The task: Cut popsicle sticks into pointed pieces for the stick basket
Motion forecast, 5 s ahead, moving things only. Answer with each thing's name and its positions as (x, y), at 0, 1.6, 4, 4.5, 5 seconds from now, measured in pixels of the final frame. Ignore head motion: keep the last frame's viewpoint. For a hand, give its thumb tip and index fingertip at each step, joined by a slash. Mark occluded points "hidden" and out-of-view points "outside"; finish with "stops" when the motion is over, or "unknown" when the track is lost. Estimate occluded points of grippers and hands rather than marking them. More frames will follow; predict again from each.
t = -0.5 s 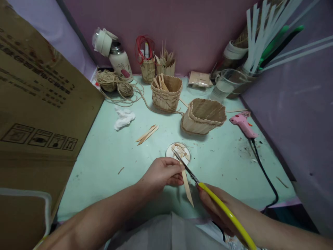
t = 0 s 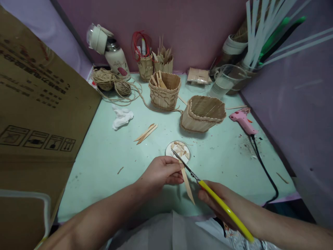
scissors with yellow and red handles: (207, 190) (278, 115) (250, 113) hidden hidden
pointed wooden popsicle stick: (187, 183) (144, 130) stops
wooden popsicle stick: hidden hidden (158, 69) (159, 52) (183, 164)
left hand: (188, 165)/(184, 169) (145, 130)/(149, 124) (160, 61)/(158, 65) (158, 73)/(158, 71) (180, 134)/(172, 136)
right hand: (191, 191)/(203, 202) (291, 108)/(253, 120) (231, 115)/(227, 125) unknown

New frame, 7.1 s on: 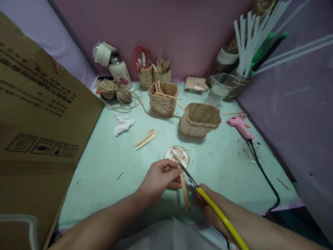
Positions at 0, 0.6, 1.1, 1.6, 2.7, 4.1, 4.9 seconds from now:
scissors with yellow and red handles: (204, 194) (203, 195) (203, 195) (202, 195) (227, 169) (206, 195) (205, 195)
wooden popsicle stick: (184, 188) (184, 191) (184, 191) (184, 193) (183, 173) (183, 185) (183, 187)
left hand: (187, 168)/(180, 170) (184, 173)/(181, 173) (184, 173)/(182, 174) (185, 176)/(182, 177) (176, 167)/(170, 170) (187, 170)/(184, 173) (187, 173)/(184, 175)
right hand: (197, 210)/(199, 212) (189, 195)/(198, 212) (187, 198)/(198, 211) (186, 197)/(197, 210) (204, 175)/(210, 180) (194, 204)/(202, 210) (195, 198)/(201, 212)

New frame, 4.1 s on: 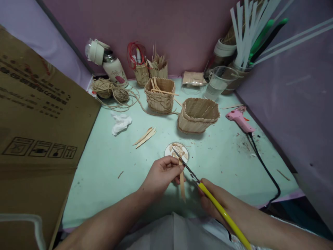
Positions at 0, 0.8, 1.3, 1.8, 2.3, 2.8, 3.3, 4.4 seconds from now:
scissors with yellow and red handles: (205, 190) (205, 190) (205, 191) (204, 192) (202, 191) (201, 192) (200, 190) (259, 132)
wooden popsicle stick: (182, 181) (183, 183) (183, 185) (184, 190) (183, 189) (183, 190) (184, 191) (135, 141)
left hand: (186, 166)/(183, 169) (186, 169)/(183, 171) (187, 169)/(183, 172) (188, 173)/(184, 176) (186, 171)/(184, 176) (188, 175)/(186, 180) (186, 172)/(183, 176) (199, 153)/(199, 150)
right hand: (194, 199)/(202, 205) (194, 194)/(201, 206) (192, 194)/(203, 203) (191, 199)/(204, 206) (188, 199)/(198, 203) (187, 197)/(201, 205) (185, 195)/(197, 205) (232, 133)/(238, 139)

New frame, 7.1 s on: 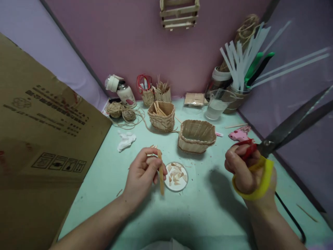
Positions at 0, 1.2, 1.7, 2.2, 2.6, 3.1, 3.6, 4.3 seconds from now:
scissors with yellow and red handles: (266, 151) (199, 217) (196, 216) (196, 216) (197, 216) (209, 209) (224, 201) (204, 219)
wooden popsicle stick: (161, 172) (177, 209) (179, 211) (179, 214) (179, 213) (171, 189) (192, 211) (177, 200)
left hand: (161, 155)/(159, 154) (181, 188)/(177, 192) (182, 189)/(178, 192) (181, 192)/(178, 196) (181, 192)/(179, 195) (169, 174)/(165, 177) (186, 217)/(186, 205) (180, 186)/(177, 189)
right hand: (229, 150)/(237, 160) (185, 225)/(197, 236) (181, 219)/(194, 236) (179, 218)/(197, 241) (179, 221)/(196, 239) (187, 218)/(206, 224) (197, 202)/(215, 204) (191, 229)/(206, 244)

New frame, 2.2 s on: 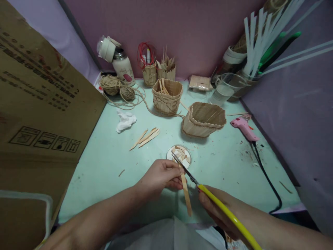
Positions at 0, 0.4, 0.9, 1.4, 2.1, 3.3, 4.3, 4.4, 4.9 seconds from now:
scissors with yellow and red handles: (206, 192) (205, 192) (217, 186) (233, 178) (213, 194) (207, 193) (261, 143) (269, 137) (272, 122)
wooden popsicle stick: (186, 191) (185, 190) (179, 169) (199, 188) (183, 179) (184, 185) (162, 158) (161, 155) (143, 131)
left hand: (189, 172)/(185, 175) (189, 171)/(184, 175) (179, 155)/(173, 157) (193, 193)/(192, 183) (188, 166)/(183, 169) (186, 172)/(183, 174) (166, 147)/(164, 149) (163, 144)/(162, 146) (144, 133)/(147, 126)
right hand: (190, 194)/(205, 212) (189, 197)/(203, 211) (198, 194)/(212, 198) (208, 180)/(221, 182) (204, 203)/(212, 214) (191, 197)/(205, 211) unknown

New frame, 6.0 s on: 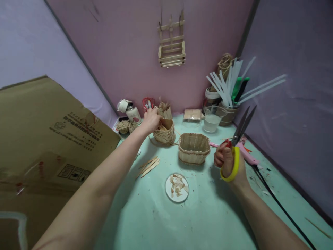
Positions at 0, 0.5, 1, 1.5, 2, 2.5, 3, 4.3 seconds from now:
scissors with yellow and red handles: (234, 144) (222, 165) (210, 186) (199, 207) (199, 204) (200, 226) (195, 228) hidden
wooden popsicle stick: (163, 127) (163, 124) (171, 167) (177, 204) (181, 210) (179, 217) (178, 221) (182, 229)
left hand: (161, 121)/(162, 122) (158, 118)/(161, 119) (156, 155)/(156, 149) (176, 191)/(175, 189) (182, 197)/(180, 206) (181, 200)/(178, 208) (182, 202)/(176, 210) (183, 205)/(180, 213)

